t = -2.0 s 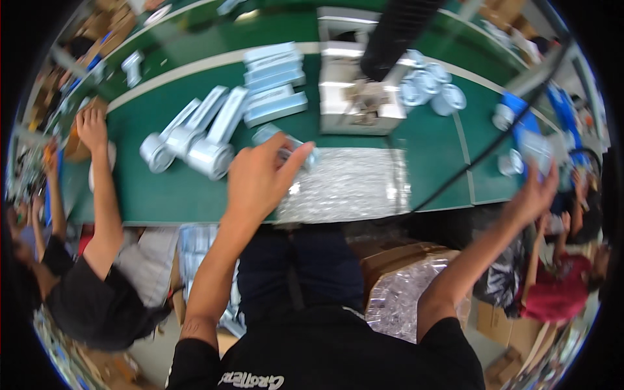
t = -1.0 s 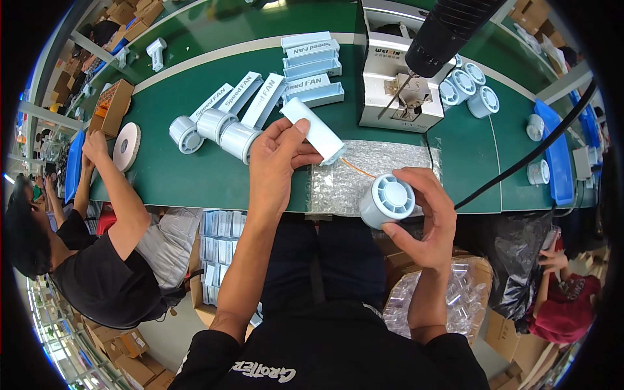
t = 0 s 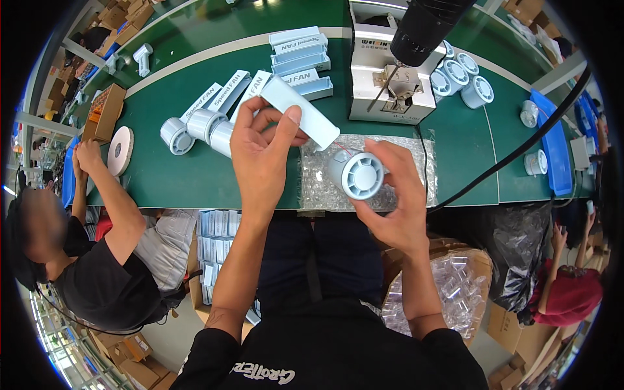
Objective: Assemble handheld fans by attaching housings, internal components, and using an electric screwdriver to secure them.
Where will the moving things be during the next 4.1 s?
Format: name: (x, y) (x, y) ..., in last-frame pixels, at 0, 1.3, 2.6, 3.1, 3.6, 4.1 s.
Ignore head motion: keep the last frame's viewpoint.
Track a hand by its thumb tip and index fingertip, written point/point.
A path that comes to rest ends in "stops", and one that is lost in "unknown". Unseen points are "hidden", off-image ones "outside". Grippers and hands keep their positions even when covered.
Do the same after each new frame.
light blue fan handle housing: (300, 112) (392, 154) (169, 59) (203, 81) stops
light blue round fan head: (356, 174) (348, 174) (170, 104) stops
light blue fan handle housing: (310, 90) (310, 90) (310, 90) (310, 90) (319, 92) (267, 138)
light blue round fan head: (535, 163) (535, 163) (535, 163) (535, 163) (541, 166) (357, 169)
left hand: (298, 109)/(281, 98) (361, 195)/(356, 147) (186, 104)/(163, 81) (197, 83)/(198, 69) (304, 122)/(302, 104) (296, 142)/(292, 123)
right hand: (357, 195)/(365, 148) (379, 173)/(385, 137) (510, 282)/(500, 238) (538, 201)/(537, 190) (535, 164)/(546, 165) (345, 190)/(374, 145)

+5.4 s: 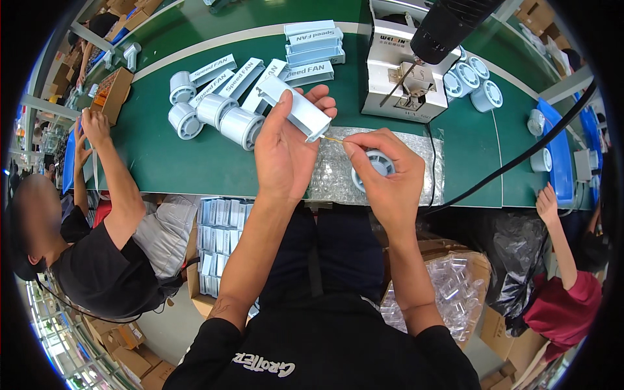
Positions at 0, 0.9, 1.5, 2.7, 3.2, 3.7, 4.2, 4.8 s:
light blue fan handle housing: (212, 70) (212, 70) (212, 70) (137, 92) (119, 89) (238, 61) (226, 58) (226, 58)
light blue fan handle housing: (294, 107) (375, 135) (413, 160) (417, 154) (415, 159) (411, 161) (413, 161) (425, 182)
light blue round fan head: (373, 170) (379, 187) (384, 185) (381, 178) (383, 181) (380, 179) (385, 185) (386, 189)
left hand: (281, 91)/(303, 89) (396, 170)/(386, 135) (391, 207)/(387, 150) (129, 116)/(129, 92) (119, 112)/(108, 93) (200, 88)/(208, 59) (390, 205)/(390, 145) (399, 209)/(404, 162)
right hand: (348, 150)/(350, 145) (371, 159)/(384, 109) (388, 175)/(402, 133) (396, 170)/(406, 144) (393, 176)/(401, 148) (387, 175)/(392, 147) (387, 179)/(398, 149) (396, 191)/(406, 159)

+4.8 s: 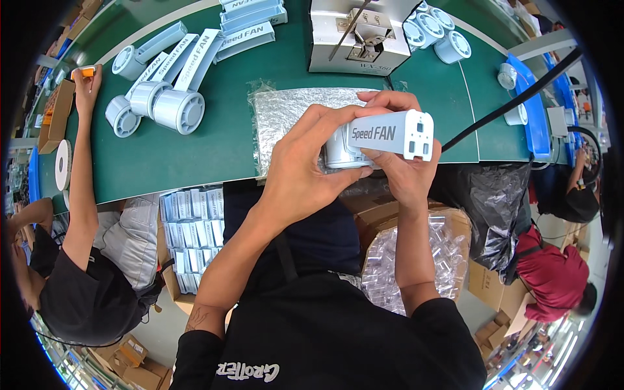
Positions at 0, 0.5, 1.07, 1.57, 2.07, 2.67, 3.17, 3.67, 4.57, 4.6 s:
light blue fan handle housing: (390, 134) (398, 110) (381, 92) (392, 108) (388, 110) (326, 86) (305, 73) (323, 67) (336, 58) (337, 57)
light blue round fan head: (343, 146) (337, 133) (331, 120) (347, 133) (343, 130) (295, 111) (293, 101) (303, 99) (308, 97) (308, 96)
left hand: (362, 169)/(362, 114) (373, 163)/(372, 106) (353, 135)/(344, 85) (370, 159)/(356, 100) (370, 152)/(357, 106) (325, 122)/(302, 74) (312, 118)/(289, 70) (322, 117)/(301, 71) (328, 113)/(309, 66) (328, 113)/(309, 65)
right hand: (356, 148)/(363, 111) (381, 129)/(402, 98) (377, 106)/(382, 88) (370, 120)/(384, 93) (367, 128)/(371, 97) unknown

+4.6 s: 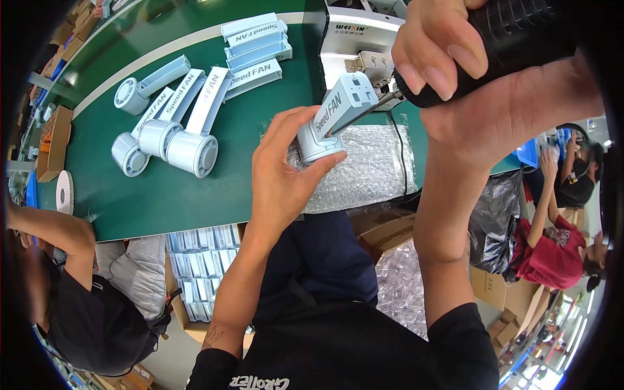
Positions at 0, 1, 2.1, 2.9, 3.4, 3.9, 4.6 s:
light blue fan handle housing: (343, 103) (333, 107) hidden (331, 103) (338, 102) (329, 98) (317, 95)
black electric screwdriver: (492, 44) (488, 21) (573, 70) (454, 15) (547, 64) (489, 48) (437, 35)

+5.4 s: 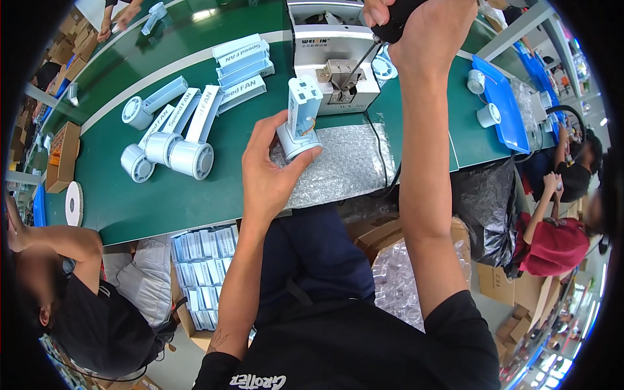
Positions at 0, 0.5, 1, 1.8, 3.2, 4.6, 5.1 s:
black electric screwdriver: (400, 16) (400, 4) (392, 3) (467, 28) (445, 32) (451, 41) (458, 45)

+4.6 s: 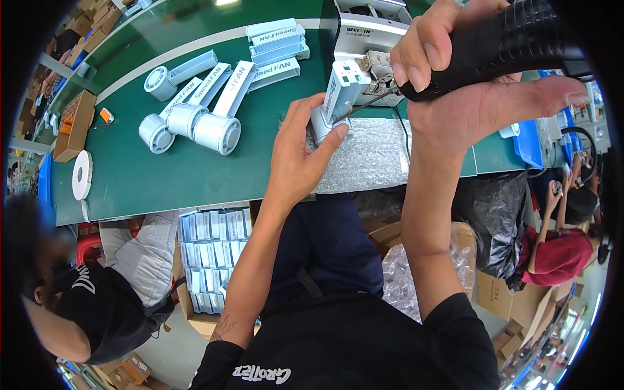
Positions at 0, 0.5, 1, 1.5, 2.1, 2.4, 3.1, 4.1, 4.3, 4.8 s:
light blue fan handle housing: (344, 90) (344, 89) (344, 90) (344, 91) (342, 98) (345, 94) (342, 92) (342, 91) (343, 94) (110, 88)
light blue round fan head: (330, 127) (329, 126) (329, 127) (329, 127) (330, 132) (334, 128) (329, 128) (331, 125) (334, 131) (118, 118)
black electric screwdriver: (492, 49) (499, 53) (487, 46) (486, 45) hidden (562, 47) (511, 39) (392, 21) outside (522, 58)
left hand: (344, 129)/(326, 100) (344, 129)/(327, 101) (344, 129)/(326, 101) (345, 130)/(327, 102) (350, 144)/(328, 103) (349, 139)/(328, 101) (345, 139)/(325, 101) (348, 139)/(327, 99) (348, 138)/(326, 99) (119, 109)/(105, 104)
right hand: (575, 111)/(485, 16) (583, 116)/(493, 19) (577, 105)/(482, 15) (573, 99)/(471, 10) unknown

